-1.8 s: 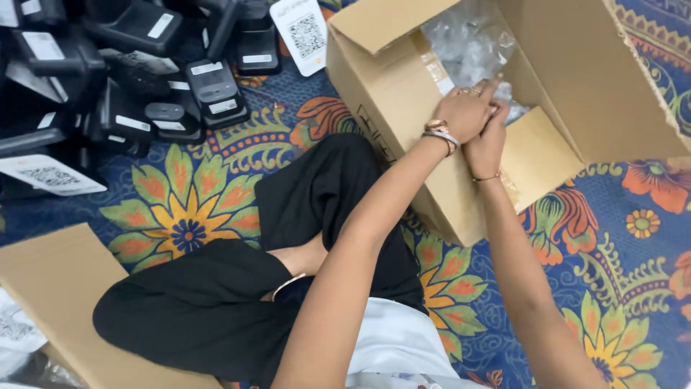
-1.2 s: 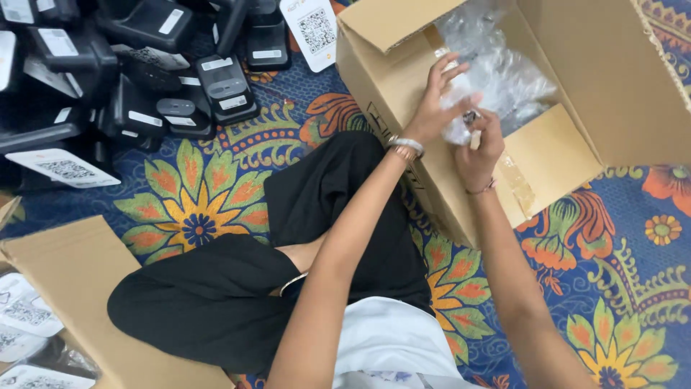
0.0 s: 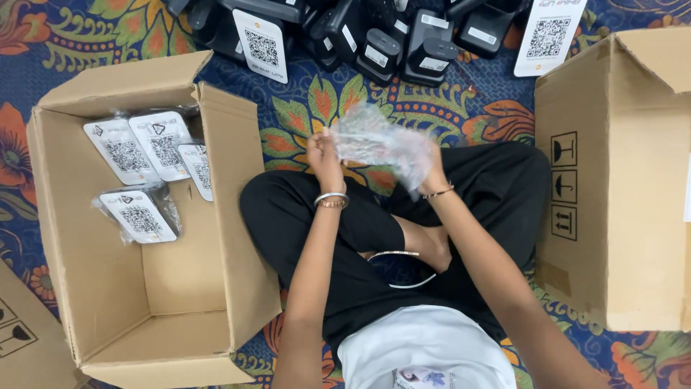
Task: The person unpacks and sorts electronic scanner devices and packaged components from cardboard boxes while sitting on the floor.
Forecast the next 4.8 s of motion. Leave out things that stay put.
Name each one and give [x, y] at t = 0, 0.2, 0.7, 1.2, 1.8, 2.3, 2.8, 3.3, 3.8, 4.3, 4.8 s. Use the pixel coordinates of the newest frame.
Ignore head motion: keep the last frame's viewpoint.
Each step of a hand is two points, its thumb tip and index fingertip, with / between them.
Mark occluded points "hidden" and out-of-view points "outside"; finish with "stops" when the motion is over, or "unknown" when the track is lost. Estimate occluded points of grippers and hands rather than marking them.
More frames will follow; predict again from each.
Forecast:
black QR scanner device: [430, 49] [430, 49] [430, 49] [420, 69] [390, 127] [385, 141] [376, 149] [379, 159] [400, 146] [437, 110] [423, 135]
clear plastic bag: [380, 146] [393, 132] [366, 115] [325, 103] [325, 96] [331, 99] [320, 98] [327, 95] [341, 94] [352, 96] [364, 137]
left hand: [330, 131]/[331, 137] [383, 148]/[358, 134] [344, 145]/[354, 129] [342, 141]/[342, 109] [360, 140]/[360, 107] [353, 145]/[350, 114] [344, 131]/[340, 113] [349, 127]/[346, 111] [361, 132]/[344, 101] [387, 144]/[371, 94] [379, 168]/[384, 114]
right hand: [397, 146]/[394, 145] [418, 128]/[415, 124] [406, 120]/[398, 120] [418, 91]/[424, 61] [404, 132]/[425, 95] [410, 148]/[390, 108] [415, 139]/[403, 108] [404, 172]/[403, 151] [417, 145]/[440, 128] [469, 133]/[455, 118] [454, 144]/[464, 110]

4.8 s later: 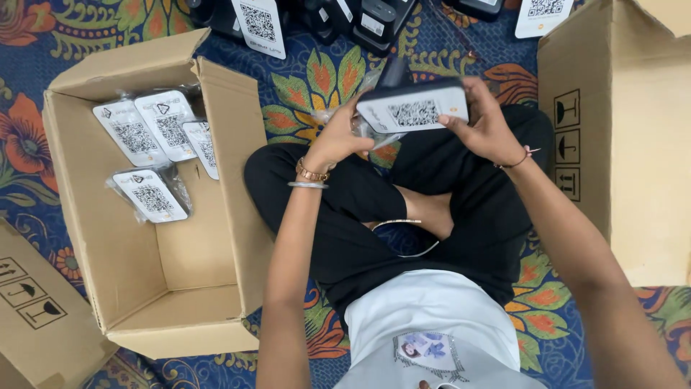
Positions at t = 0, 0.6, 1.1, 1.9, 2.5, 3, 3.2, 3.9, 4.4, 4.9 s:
black QR scanner device: [410, 106] [392, 119] [378, 106] [373, 104] [383, 97] [393, 116] [395, 127] [385, 126] [234, 140] [191, 165]
clear plastic bag: [356, 113] [374, 115] [387, 129] [377, 112] [383, 93] [393, 104] [395, 115] [385, 126] [237, 143] [191, 165]
left hand: [372, 144]/[375, 89] [390, 158]/[368, 96] [381, 127]/[373, 112] [361, 119]/[364, 84] [348, 78]/[335, 39] [388, 104]/[373, 77] [384, 101]/[382, 95] [359, 105]/[372, 109] [211, 144]/[212, 127] [220, 173]/[226, 163]
right hand: [444, 115]/[453, 79] [421, 127]/[387, 112] [404, 129]/[401, 104] [404, 113]/[416, 112] [416, 89]/[422, 90] [403, 103]/[403, 97] [413, 90]/[418, 90] [387, 124]/[398, 115] [215, 113]/[223, 88] [202, 149]/[199, 126]

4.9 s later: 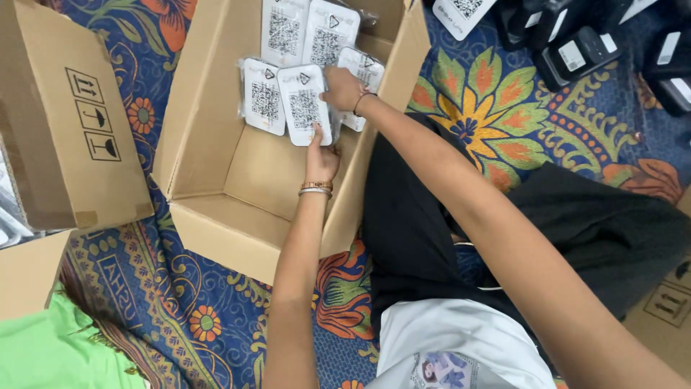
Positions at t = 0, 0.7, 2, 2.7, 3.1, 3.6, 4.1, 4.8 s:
black QR scanner device: [304, 104] [297, 105] [296, 121] [322, 136] stops
clear plastic bag: [304, 104] [297, 105] [296, 121] [322, 136] stops
left hand: [316, 125]/[322, 118] [313, 124]/[300, 131] [330, 146]/[281, 116] [684, 228]/outside outside outside outside [664, 243]/[681, 246]
right hand: [316, 95]/[324, 73] [319, 93]/[334, 74] [320, 103]/[330, 93] outside outside outside outside outside

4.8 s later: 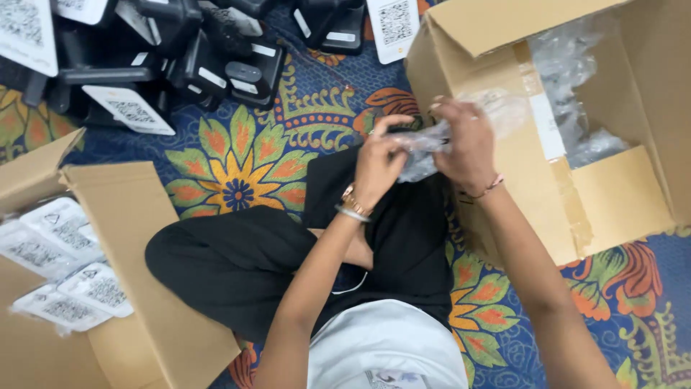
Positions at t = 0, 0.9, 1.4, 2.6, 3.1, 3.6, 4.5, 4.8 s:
black QR scanner device: [254, 73] [303, 111] [329, 142] [322, 143] [319, 141] [291, 152] [296, 137] [302, 145]
clear plastic bag: [437, 138] [227, 149] [250, 143] [250, 133] [253, 141] [252, 143] [296, 137] [295, 132]
left hand: [404, 151]/[413, 145] [227, 191]/[191, 164] [253, 181]/[233, 148] [257, 171]/[235, 142] [296, 180]/[272, 130] [292, 184]/[245, 136] [325, 163]/[313, 157] [290, 157]/[280, 144]
right hand: [437, 143]/[436, 108] [305, 131]/[306, 102] [338, 148]/[355, 109] [340, 150]/[344, 130] [336, 153]/[349, 137] [329, 172]/[312, 152] [308, 141]/[306, 129] [293, 151]/[287, 136]

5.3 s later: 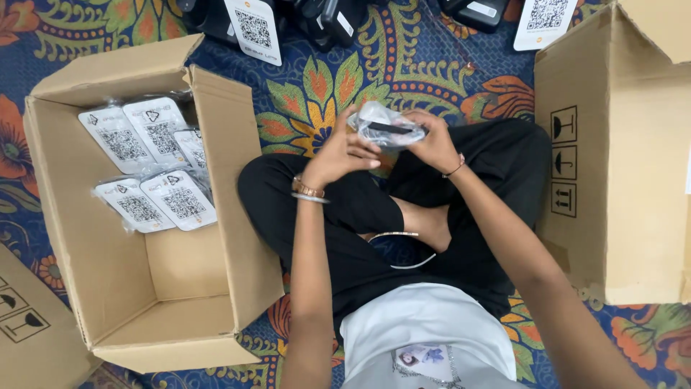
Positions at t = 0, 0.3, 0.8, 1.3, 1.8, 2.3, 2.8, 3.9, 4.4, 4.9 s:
black QR scanner device: [388, 130] [386, 133] [382, 111] [374, 128] [376, 123] [162, 199] [212, 180] [234, 203] [205, 211] [196, 230]
clear plastic bag: [385, 125] [386, 133] [382, 111] [374, 128] [374, 124] [162, 199] [212, 180] [234, 203] [205, 211] [196, 230]
left hand: [376, 161]/[358, 105] [385, 144]/[383, 113] [403, 145]/[400, 127] [386, 120]/[381, 87] [381, 105]/[360, 93] [166, 194]/[134, 187] [228, 206]/[220, 198] [235, 206]/[231, 217] [202, 196]/[186, 209] [454, 166]/[453, 136]
right hand: [397, 138]/[395, 121] [403, 128]/[393, 111] [417, 108]/[402, 113] [380, 123]/[387, 93] [395, 81]/[389, 78] [142, 212]/[132, 178] [213, 219]/[207, 201] [224, 194]/[216, 168] [193, 195]/[180, 174] [535, 121]/[543, 107]

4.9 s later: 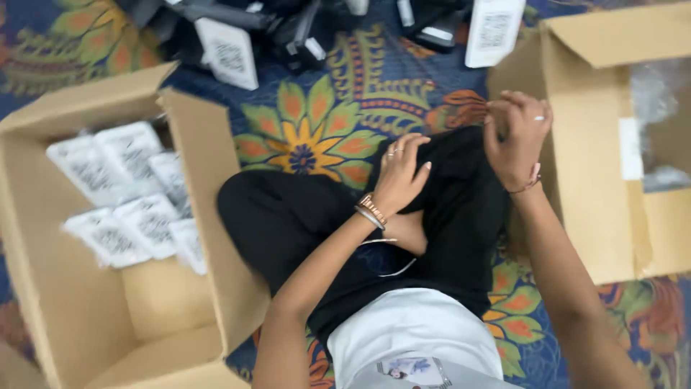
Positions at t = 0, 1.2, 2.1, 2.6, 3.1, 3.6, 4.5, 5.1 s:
clear plastic bag: hidden outside outside [682, 139] [675, 156] [448, 133] [353, 135] [341, 121]
left hand: [427, 163]/[422, 136] outside [688, 180]/outside [656, 119]/[654, 98] [689, 143]/outside [414, 117]/[407, 117] [334, 123]/[330, 129] [352, 129]/[330, 88]
right hand: [488, 118]/[492, 106] outside outside outside outside/[684, 177] [519, 98]/[503, 99] [378, 111]/[376, 119] [415, 32]/[432, 27]

